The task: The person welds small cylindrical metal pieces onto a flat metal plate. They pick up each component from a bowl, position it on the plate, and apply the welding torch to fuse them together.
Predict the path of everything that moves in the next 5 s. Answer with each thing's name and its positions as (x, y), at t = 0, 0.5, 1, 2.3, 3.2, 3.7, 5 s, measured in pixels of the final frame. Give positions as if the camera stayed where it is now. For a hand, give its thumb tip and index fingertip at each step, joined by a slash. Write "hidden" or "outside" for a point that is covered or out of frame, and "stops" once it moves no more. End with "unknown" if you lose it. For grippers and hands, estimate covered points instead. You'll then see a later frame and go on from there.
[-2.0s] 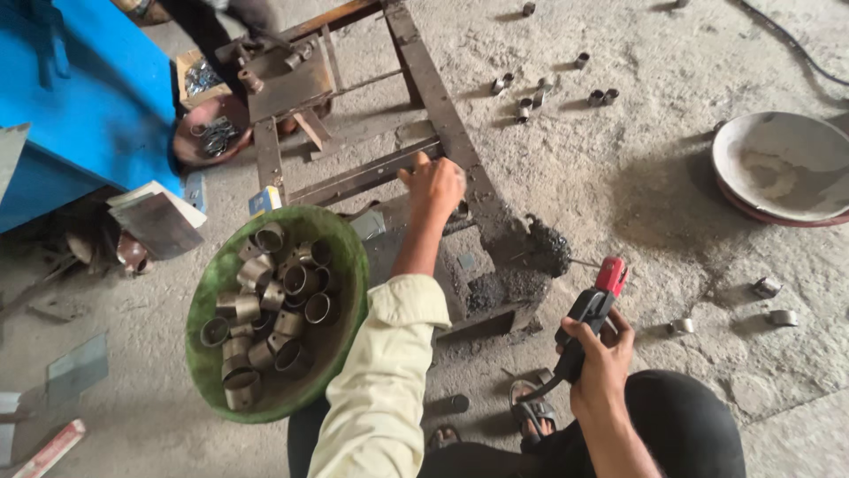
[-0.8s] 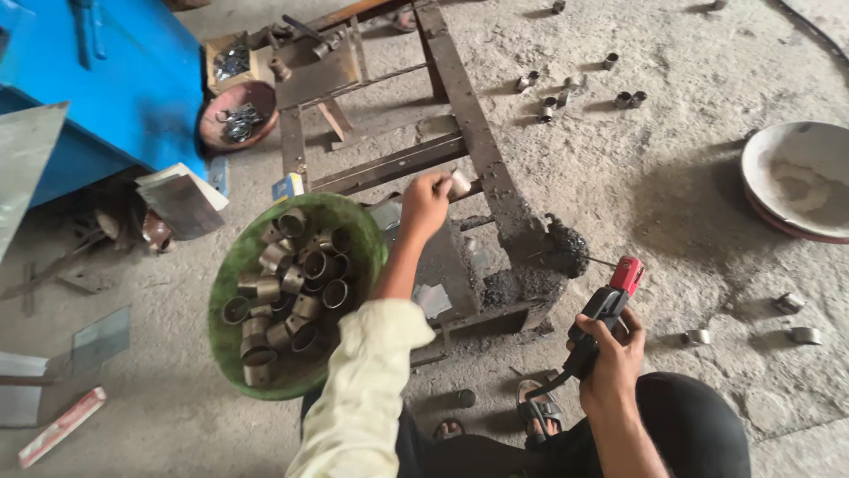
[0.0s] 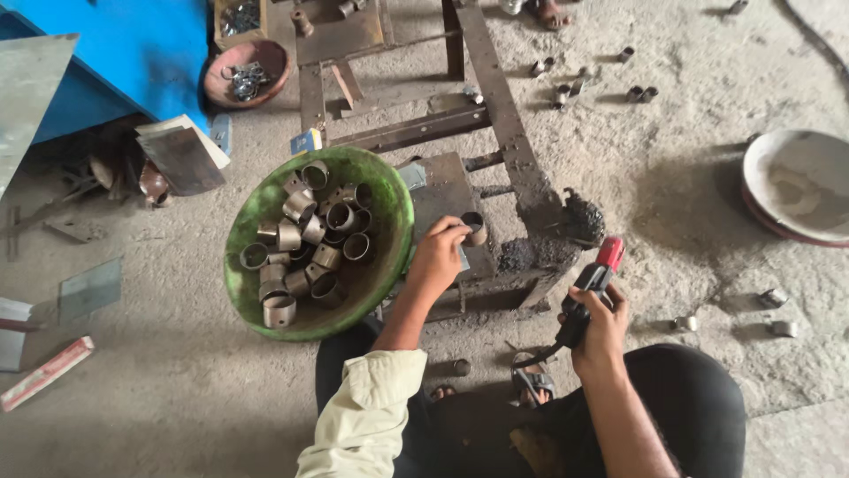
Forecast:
red and black electrode holder: (592, 285) (574, 278) (582, 280) (589, 285) (582, 286) (576, 291) (575, 287)
small square metal plate: hidden (475, 268) (474, 265) (479, 234) (486, 220) stops
left hand: (459, 241)/(469, 234) (469, 281)/(459, 249) (476, 287)/(453, 244) (482, 249)/(465, 220) (492, 236)/(469, 215) (493, 237)/(474, 214) (490, 242)/(472, 204)
right hand: (576, 292)/(602, 279) (556, 293)/(585, 272) (563, 295)/(594, 277) (572, 298)/(600, 280) (565, 301)/(593, 281) (559, 303)/(588, 283) (556, 303)/(587, 281)

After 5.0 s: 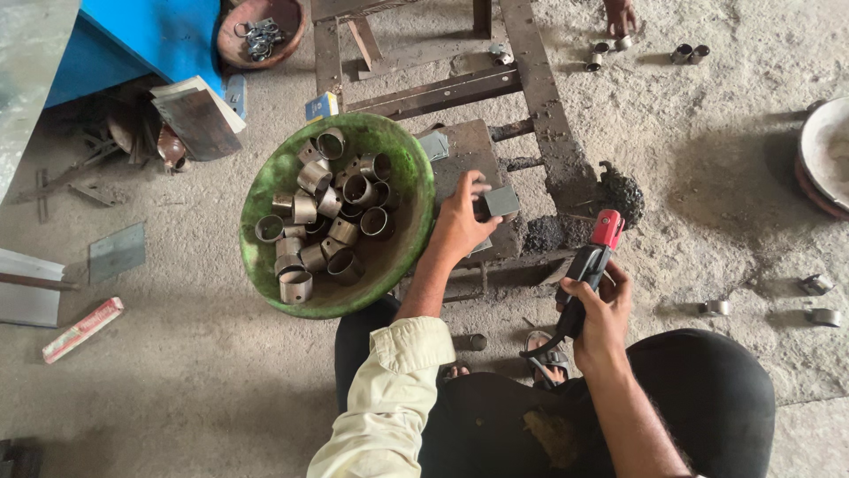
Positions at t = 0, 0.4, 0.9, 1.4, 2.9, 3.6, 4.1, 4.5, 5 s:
red and black electrode holder: (589, 267) (589, 266) (588, 267) (573, 220) (550, 233) (549, 232) (561, 232) (533, 250) (504, 264)
left hand: (502, 218)/(483, 178) (503, 214)/(481, 184) (503, 216)/(482, 187) (502, 218)/(490, 192) (495, 221)/(496, 203) (492, 216)/(493, 197) (493, 221)/(496, 207) (475, 180)/(468, 174) (417, 174)/(403, 161)
right hand: (568, 283)/(603, 261) (568, 283)/(602, 260) (568, 283)/(600, 260) (547, 263)/(596, 218) (528, 272)/(570, 223) (524, 271)/(564, 222) (531, 267)/(586, 222) (526, 291)/(554, 242) (517, 297)/(509, 254)

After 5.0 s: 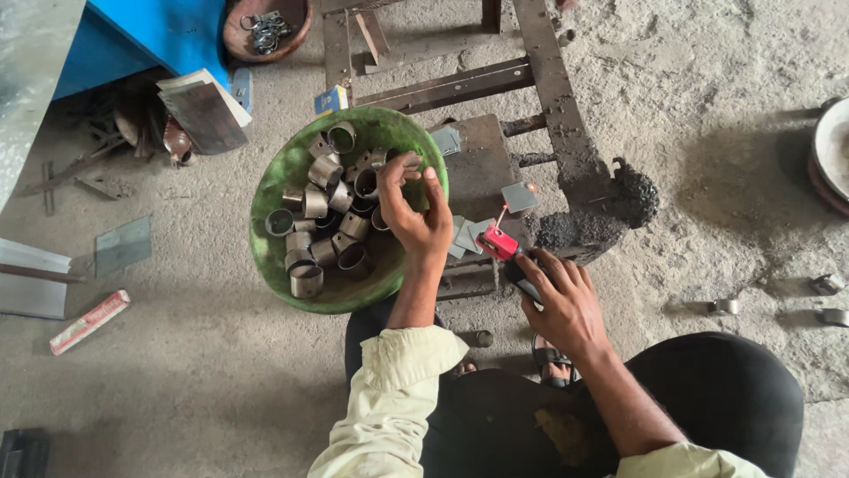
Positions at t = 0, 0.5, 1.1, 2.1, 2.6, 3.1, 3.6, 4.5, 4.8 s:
red and black electrode holder: (515, 262) (512, 263) (515, 262) (512, 258) (512, 257) (513, 268) (658, 232) (683, 232) (694, 231)
small square metal plate: (519, 197) (519, 197) (519, 197) (519, 197) (519, 197) (519, 197) (519, 197) (519, 197) (575, 179)
short steel tube piece: hidden hidden hidden hidden hidden hidden (331, 207) (492, 144) (550, 121)
left hand: (428, 170)/(414, 156) (421, 169)/(406, 160) (419, 172)/(405, 160) (414, 171)/(399, 158) (416, 170)/(395, 158) (381, 170)/(367, 159) (341, 205)/(328, 190) (523, 252)/(531, 245) (523, 148)/(538, 144)
right hand: (527, 295)/(520, 252) (525, 296)/(517, 256) (529, 299)/(521, 258) (533, 291)/(518, 254) (526, 290)/(520, 258) (524, 293)/(524, 259) (624, 248)/(679, 228) (652, 244)/(706, 228) (666, 240)/(717, 228)

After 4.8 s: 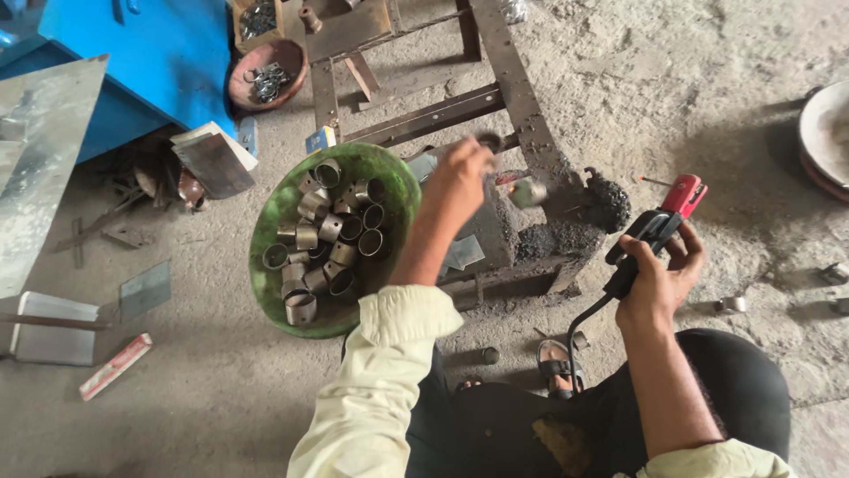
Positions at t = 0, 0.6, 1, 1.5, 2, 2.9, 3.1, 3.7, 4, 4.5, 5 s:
red and black electrode holder: (657, 230) (653, 232) (645, 232) (639, 231) (634, 228) (592, 236) (585, 238) (564, 238) (551, 243) (557, 243) (564, 241)
short steel tube piece: (488, 142) (498, 238) stops
small square metal plate: (466, 251) (466, 251) (473, 252) (490, 231) (500, 226) (483, 225) (482, 221) (483, 222) (484, 221) (480, 203) (493, 206)
left hand: (483, 167)/(496, 161) (481, 261)/(466, 225) (471, 268)/(464, 243) (492, 252)/(468, 220) (502, 245)/(482, 213) (485, 240)/(460, 206) (488, 238)/(460, 206) (488, 237)/(467, 212) (489, 235)/(472, 211) (483, 224)/(460, 197) (492, 222)/(472, 191)
right hand: (629, 241)/(680, 224) (630, 243)/(677, 225) (624, 244)/(669, 224) (619, 244)/(663, 225) (612, 242)/(654, 221) (571, 257)/(614, 228) (566, 260)/(607, 229) (542, 269)/(587, 230) (530, 272)/(571, 232) (535, 275)/(580, 234) (544, 270)/(584, 231)

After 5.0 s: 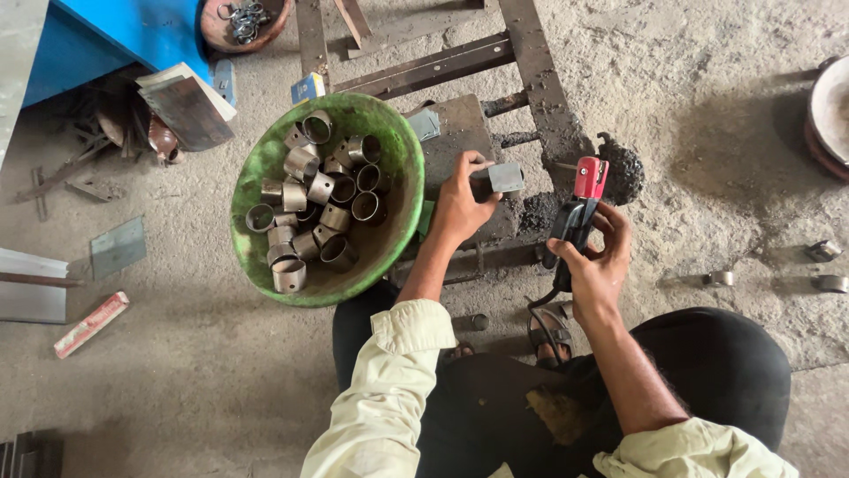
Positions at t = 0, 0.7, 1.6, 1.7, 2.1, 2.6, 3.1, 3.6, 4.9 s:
red and black electrode holder: (577, 216) (569, 220) (544, 225) (543, 224) (537, 227) (536, 227) (535, 226) (537, 226) (478, 248)
small square metal plate: (505, 177) (493, 191) (496, 191) (495, 191) (494, 192) (494, 192) (494, 191) hidden (504, 182)
left hand: (499, 193)/(480, 159) (499, 208)/(473, 156) (488, 209)/(485, 194) (486, 208)/(485, 197) (477, 218)/(487, 197) (476, 214)/(485, 198) (477, 213)/(486, 198) (482, 211)/(479, 204) (320, 168)/(302, 157)
right hand: (553, 247)/(599, 207) (546, 251)/(592, 207) (522, 260)/(567, 214) (522, 260)/(567, 214) (518, 264)/(560, 216) (516, 266)/(557, 217) (512, 265)/(553, 214) (516, 263)/(551, 215) (491, 280)/(481, 242)

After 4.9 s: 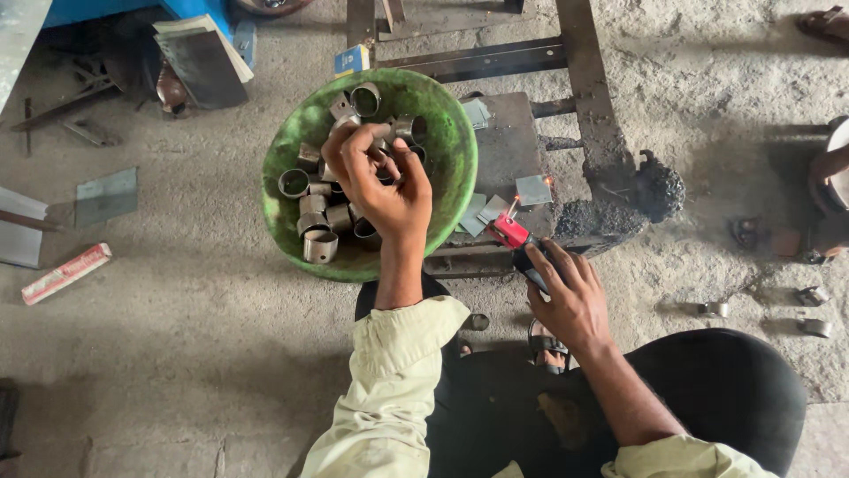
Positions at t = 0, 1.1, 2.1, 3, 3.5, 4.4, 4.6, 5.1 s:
red and black electrode holder: (524, 250) (524, 248) (550, 235) (726, 250) (731, 250) (718, 248) (714, 248) (695, 245)
short steel tube piece: hidden hidden hidden (476, 181) (595, 145) (584, 215) stops
small square metal plate: (494, 210) (494, 210) (494, 210) (494, 210) (494, 210) (503, 213) (495, 215) (533, 199)
left hand: (394, 143)/(382, 127) (391, 142)/(379, 125) (382, 134)/(371, 116) (447, 180)/(455, 179) (546, 166)/(567, 151) (528, 235)/(508, 205) (516, 239)/(500, 199) (555, 224)/(542, 188)
right hand: (530, 283)/(530, 243) (532, 276)/(527, 242) (533, 269)/(540, 249) (738, 256)/(727, 237) (734, 257)/(740, 241) (725, 250)/(713, 233) (719, 251)/(723, 241) (696, 251)/(700, 237)

